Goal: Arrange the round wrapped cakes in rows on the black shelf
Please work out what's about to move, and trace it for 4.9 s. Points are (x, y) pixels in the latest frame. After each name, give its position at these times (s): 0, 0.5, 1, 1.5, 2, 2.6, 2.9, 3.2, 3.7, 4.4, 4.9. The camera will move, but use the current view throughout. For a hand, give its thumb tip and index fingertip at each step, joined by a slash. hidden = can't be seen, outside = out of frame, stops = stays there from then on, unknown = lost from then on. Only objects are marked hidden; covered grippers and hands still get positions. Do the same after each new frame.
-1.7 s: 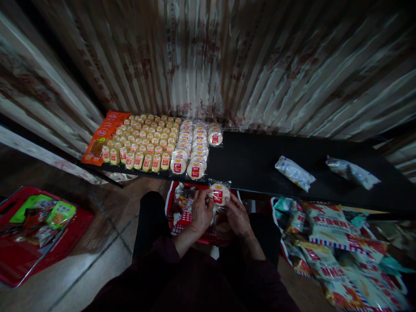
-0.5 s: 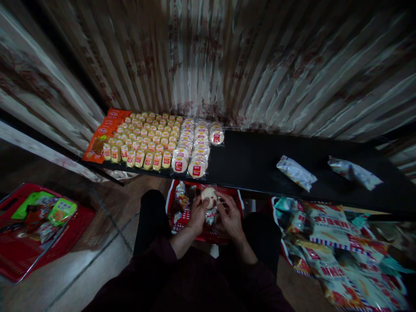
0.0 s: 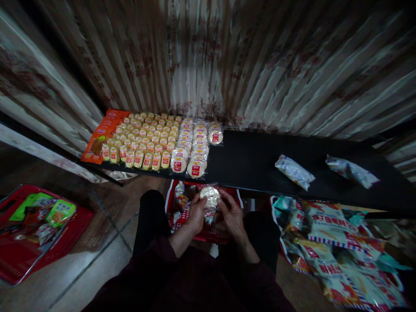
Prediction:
round wrapped cake with red label: (209, 198) (212, 195) (218, 191) (219, 191) (222, 190) (226, 175) (226, 169) (225, 164) (225, 154) (219, 147) (219, 145)
left hand: (209, 198)/(208, 193) (212, 197)/(212, 191) (216, 195)/(215, 187) (217, 199)/(215, 186) (214, 196)/(217, 186) (216, 183)/(220, 174) (219, 178)/(221, 168) (221, 176)/(221, 164) (226, 170)/(222, 156) (226, 161)/(222, 148) (226, 160)/(223, 148)
right hand: (219, 199)/(219, 190) (222, 199)/(219, 194) (226, 198)/(221, 189) (224, 196)/(221, 191) (230, 192)/(228, 186) (233, 178)/(233, 174) (233, 171)/(231, 168) (232, 166)/(230, 164) (231, 157)/(229, 154) (226, 149)/(224, 148) (226, 147)/(224, 146)

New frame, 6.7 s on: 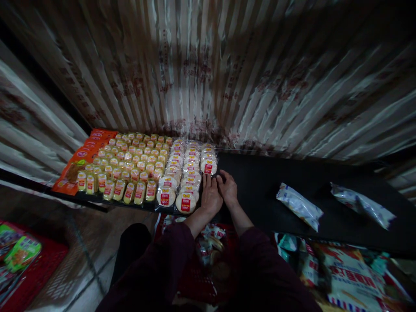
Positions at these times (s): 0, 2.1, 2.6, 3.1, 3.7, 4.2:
round wrapped cake with red label: hidden (191, 250) (190, 258) (192, 253) (197, 253) (200, 251)
left hand: (216, 191)/(217, 179) (190, 248)/(187, 245) (192, 253)/(186, 238) (191, 249)/(190, 238) (192, 243)/(191, 237) (192, 237)/(192, 235)

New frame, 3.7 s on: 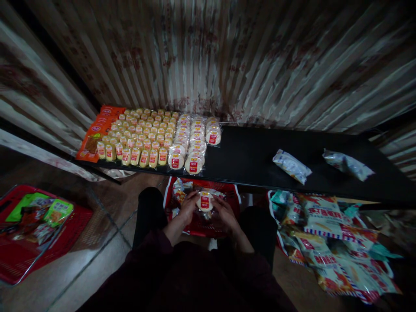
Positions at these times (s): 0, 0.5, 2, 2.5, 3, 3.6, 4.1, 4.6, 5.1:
round wrapped cake with red label: (205, 202) (207, 197) (219, 180) (209, 185) (210, 185) (210, 182) (215, 181) (219, 181) (219, 178)
left hand: (201, 196)/(199, 193) (201, 187)/(201, 187) (217, 188)/(217, 181) (204, 183)/(208, 183) (202, 181)/(207, 182) (203, 181)/(211, 180) (214, 188)/(211, 176) (212, 190)/(209, 177) (209, 185)/(211, 174)
right hand: (210, 199)/(209, 196) (214, 194)/(212, 189) (221, 185)/(220, 176) (221, 187)/(217, 181) (220, 188)/(217, 181) (218, 189)/(214, 181) (220, 189)/(215, 180) (225, 185)/(228, 176) (225, 181)/(227, 175)

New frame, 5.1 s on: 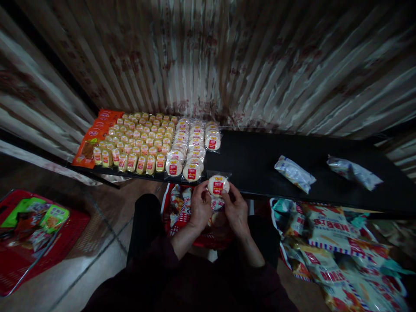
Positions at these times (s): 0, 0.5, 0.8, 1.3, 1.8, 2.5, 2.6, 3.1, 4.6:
round wrapped cake with red label: (218, 186) (221, 174) (220, 168) (219, 159) (220, 153) (217, 149) (215, 149) (215, 148) (213, 144)
left hand: (208, 194)/(209, 183) (212, 184)/(213, 170) (214, 179)/(214, 164) (219, 172)/(217, 157) (221, 165)/(218, 151) stops
right hand: (224, 190)/(227, 183) (226, 178)/(228, 171) (226, 171)/(227, 165) (225, 162)/(226, 157) (224, 156)/(225, 151) (222, 153)/(222, 148) (221, 152)/(222, 147) (221, 153)/(222, 147) (223, 136)/(223, 134)

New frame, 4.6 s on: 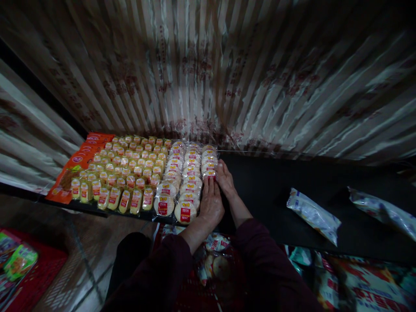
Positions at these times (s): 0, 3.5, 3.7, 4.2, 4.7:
round wrapped cake with red label: (209, 172) (209, 181) stops
round wrapped cake with red label: (222, 267) (194, 257) (193, 257) (197, 254) (198, 258)
left hand: (215, 200)/(217, 182) (190, 273)/(185, 260) (190, 274)/(187, 255) (195, 271)/(194, 256) (197, 272)/(195, 263)
right hand: (220, 164)/(219, 160) (199, 264)/(197, 252) (202, 264)/(199, 253) (195, 264)/(193, 254) (205, 261)/(201, 261)

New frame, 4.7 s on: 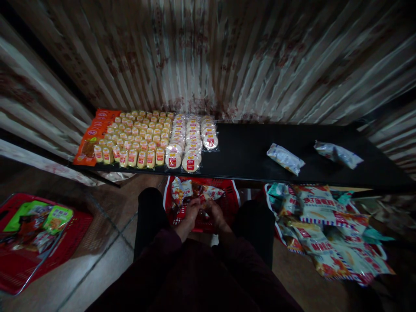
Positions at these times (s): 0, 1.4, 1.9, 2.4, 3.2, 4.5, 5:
left hand: (202, 205)/(200, 201) (196, 198)/(193, 199) (202, 206)/(199, 200) (201, 201)/(198, 200) (201, 199)/(199, 198) (195, 199)/(198, 199) (205, 206)/(205, 202)

